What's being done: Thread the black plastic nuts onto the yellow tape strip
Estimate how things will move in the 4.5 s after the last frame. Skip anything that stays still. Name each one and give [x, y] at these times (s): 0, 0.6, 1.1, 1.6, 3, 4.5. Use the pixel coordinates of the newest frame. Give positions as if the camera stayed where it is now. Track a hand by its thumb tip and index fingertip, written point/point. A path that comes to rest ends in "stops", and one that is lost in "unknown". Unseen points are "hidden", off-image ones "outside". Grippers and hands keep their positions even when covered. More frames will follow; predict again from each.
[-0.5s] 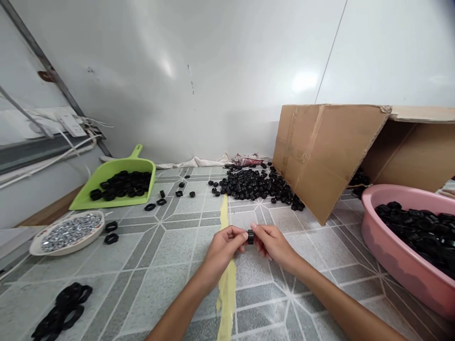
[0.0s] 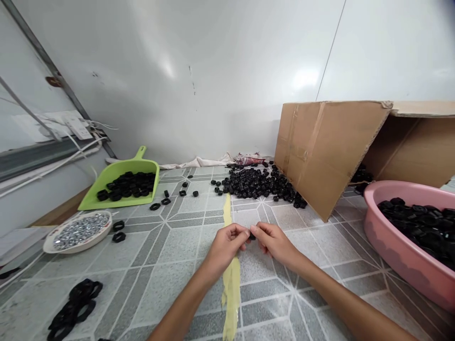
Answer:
black plastic nut: [252, 235] [257, 234] [370, 244] hidden hidden hidden
black plastic nut: [196, 194] [196, 194] [196, 194] [196, 194] [196, 194] [253, 232]
left hand: [252, 230]/[251, 236] [258, 239]/[259, 239] [249, 232]/[249, 233] [239, 225]/[242, 228] [198, 209]/[199, 205] [255, 239]/[255, 227]
right hand: [252, 226]/[256, 241] [255, 223]/[262, 245] [357, 247]/[376, 232] [350, 245]/[348, 225] [198, 194]/[203, 205] [255, 237]/[257, 230]

